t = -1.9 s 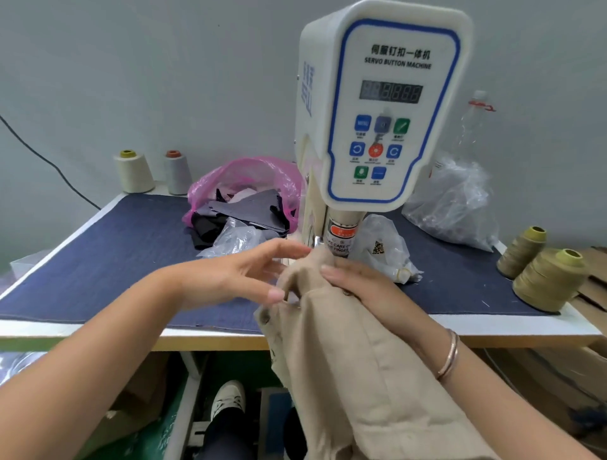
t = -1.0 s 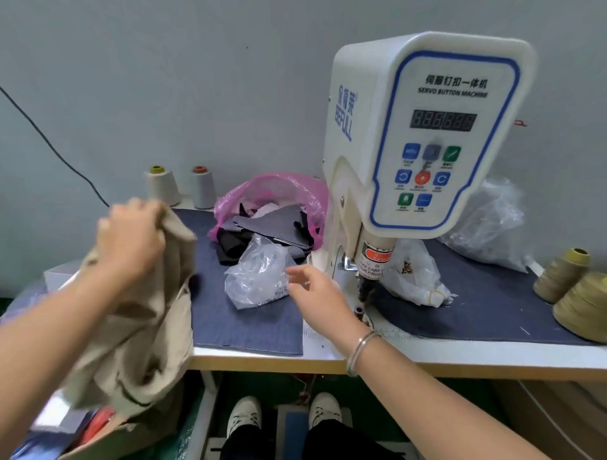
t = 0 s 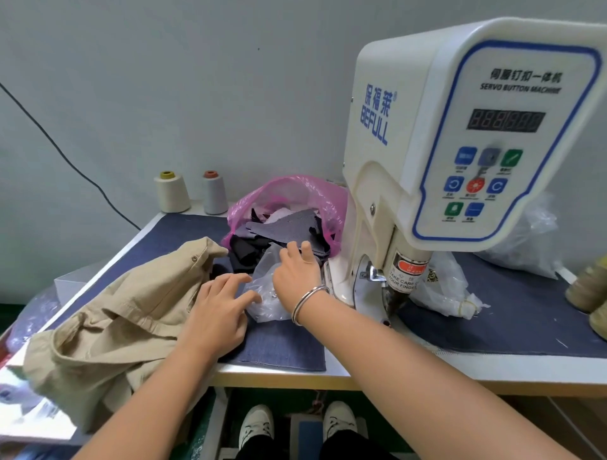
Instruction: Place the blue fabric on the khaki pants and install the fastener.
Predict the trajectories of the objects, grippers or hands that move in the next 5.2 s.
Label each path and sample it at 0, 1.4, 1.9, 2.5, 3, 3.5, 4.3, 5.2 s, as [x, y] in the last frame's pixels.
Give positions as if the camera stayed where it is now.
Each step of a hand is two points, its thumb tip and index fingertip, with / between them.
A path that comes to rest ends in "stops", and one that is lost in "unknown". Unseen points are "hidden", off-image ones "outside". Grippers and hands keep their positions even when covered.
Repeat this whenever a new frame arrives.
small metal fastener stud: hidden hidden [301, 303] [394, 316] [384, 318] hidden hidden hidden
left hand: [236, 320]/[251, 307] [234, 322]/[251, 307] [235, 318]/[249, 309] [240, 313]/[248, 308] [239, 314]/[248, 307] [238, 314]/[248, 309] [239, 312]/[248, 308] [247, 320]/[270, 302]
right hand: [285, 272]/[285, 272] [277, 266]/[277, 270] [298, 312]/[298, 310] [393, 315]/[394, 327] [379, 317]/[388, 324] [429, 292]/[423, 291] [427, 283]/[437, 273] [428, 281]/[427, 282]

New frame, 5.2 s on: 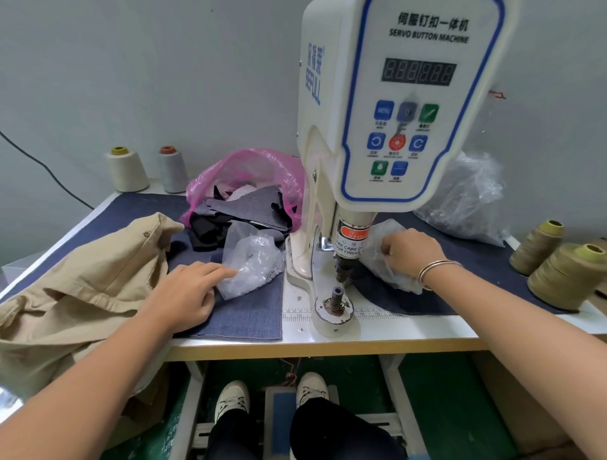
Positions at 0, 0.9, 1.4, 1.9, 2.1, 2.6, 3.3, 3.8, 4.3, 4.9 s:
khaki pants: [81, 294] [81, 294] [81, 294] [81, 294] [81, 294] [81, 294] [81, 294] [81, 294] [81, 294] [94, 319]
blue fabric piece: hidden hidden hidden hidden hidden hidden [246, 206] [237, 175] [224, 248] [250, 236]
small metal fastener cap: hidden [388, 251] [346, 281] [346, 285] [345, 281] [343, 281] hidden hidden hidden hidden
left hand: [203, 296]/[229, 277] [221, 298]/[241, 261] [220, 299]/[239, 263] [220, 298]/[236, 265] [218, 301]/[236, 265] [214, 293]/[233, 262] [220, 206]/[217, 200] [213, 163]/[209, 176] [211, 223]/[206, 239] [125, 278]/[86, 293]
right hand: [384, 251]/[384, 253] [387, 244]/[390, 253] [344, 287]/[350, 294] [344, 287]/[340, 293] [341, 282]/[338, 289] [345, 278]/[343, 286] [361, 269]/[358, 275] [358, 274]/[354, 277] [205, 253]/[229, 195] [239, 252]/[242, 259]

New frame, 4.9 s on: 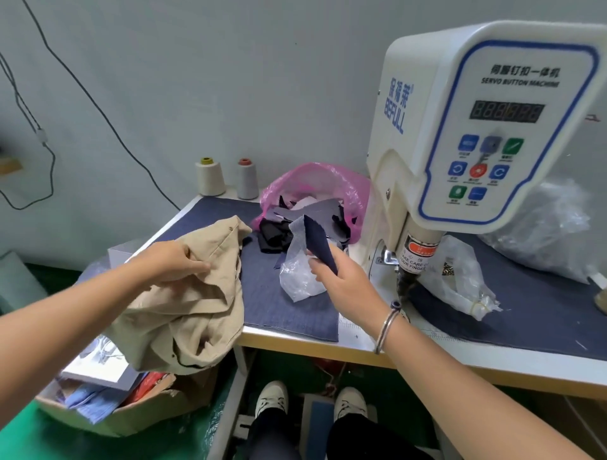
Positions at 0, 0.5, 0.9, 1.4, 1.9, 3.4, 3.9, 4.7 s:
khaki pants: [185, 299] [227, 254] [242, 274] [238, 323] [242, 312] [395, 426] [416, 433] [409, 435]
blue fabric piece: [320, 243] [337, 261] [327, 268] [231, 257] [229, 252] [334, 372] [359, 367] [416, 343]
left hand: [209, 268]/[180, 277] [258, 149]/[270, 149] [214, 189]/[230, 182] [247, 207]/[266, 217] [245, 176]/[247, 194] [444, 320]/[429, 287] [403, 351]/[413, 325] [396, 327]/[401, 333]
right hand: [310, 256]/[311, 262] [339, 228]/[328, 246] [331, 238]/[321, 242] [243, 226]/[238, 219] [239, 256]/[247, 263] [408, 294]/[385, 282] [424, 307]/[425, 325] [461, 328]/[444, 338]

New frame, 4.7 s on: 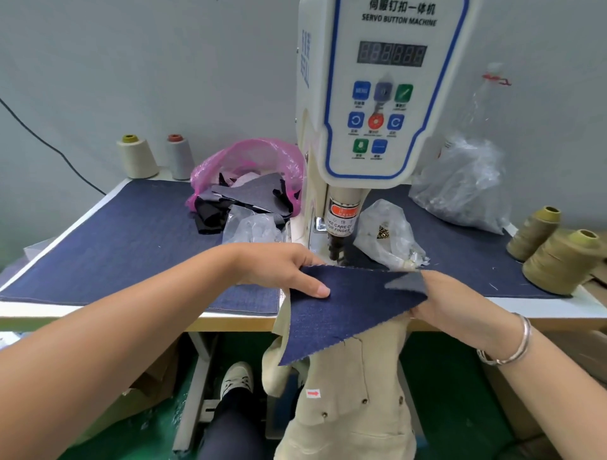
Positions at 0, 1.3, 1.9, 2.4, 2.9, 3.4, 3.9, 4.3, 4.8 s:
khaki pants: [346, 389] [380, 374] [387, 382] [365, 378] [362, 386] [349, 359] [345, 347] [349, 342] [349, 342]
blue fabric piece: [346, 304] [385, 276] [385, 285] [369, 299] [391, 324] [374, 295] [377, 281] [377, 276] [374, 275]
left hand: [326, 291]/[331, 296] [351, 273]/[336, 281] [341, 306]/[323, 309] [318, 304]/[289, 311] [348, 307]/[319, 304] [319, 277]/[303, 286] [320, 266]/[307, 277] stops
right hand: [387, 284]/[373, 295] [417, 278]/[393, 280] [422, 292]/[399, 284] [416, 315]/[392, 298] [393, 333]/[376, 306] [412, 305]/[391, 296] [415, 286]/[399, 277] [421, 277]/[416, 269] [421, 282]/[413, 276]

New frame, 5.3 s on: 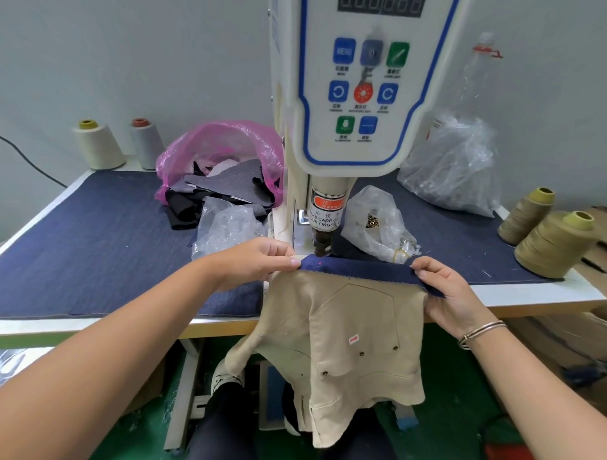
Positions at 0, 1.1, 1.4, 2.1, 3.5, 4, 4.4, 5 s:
khaki pants: [340, 341] [333, 395] [338, 403] [313, 392] [271, 356] [271, 360] stops
blue fabric piece: [365, 270] [302, 335] [290, 355] [265, 333] [218, 308] [221, 309] [229, 311] [227, 313]
small metal fastener cap: hidden hidden hidden hidden hidden [388, 210] [325, 258] [322, 255]
left hand: [301, 262]/[295, 273] [285, 299]/[296, 267] [317, 345]/[307, 336] [301, 315]/[288, 327] [268, 271]/[255, 287] [267, 271]/[258, 287] [266, 272]/[250, 287] [266, 273]/[248, 287]
right hand: [417, 273]/[411, 269] [325, 314]/[327, 301] [316, 323]/[324, 302] [325, 322]/[316, 299] [376, 218]/[373, 229] [386, 202]/[390, 212] [322, 257]/[325, 265] [319, 252]/[318, 260]

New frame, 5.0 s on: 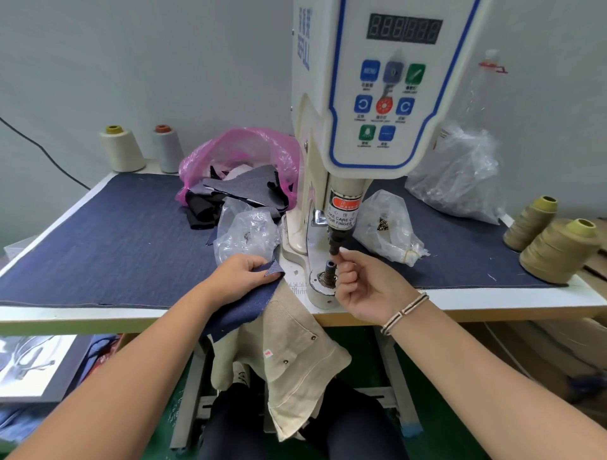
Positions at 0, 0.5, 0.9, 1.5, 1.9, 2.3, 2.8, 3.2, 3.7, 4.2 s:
small metal fastener stud: hidden hidden hidden hidden hidden hidden [253, 243] [337, 267] [340, 256] [328, 259]
left hand: [281, 271]/[263, 284] [278, 273]/[269, 286] [281, 271]/[282, 275] [275, 276]/[264, 288] [273, 275]/[262, 286] [278, 275]/[264, 289] [279, 270]/[257, 285] [277, 272]/[261, 284] stops
right hand: [333, 251]/[333, 257] [297, 256]/[270, 265] [259, 223]/[257, 227] [253, 227]/[251, 227] [251, 227]/[250, 227] [250, 236]/[247, 239] [264, 236]/[262, 237] [349, 273]/[346, 263] [344, 258]/[342, 250] [329, 262]/[326, 258]

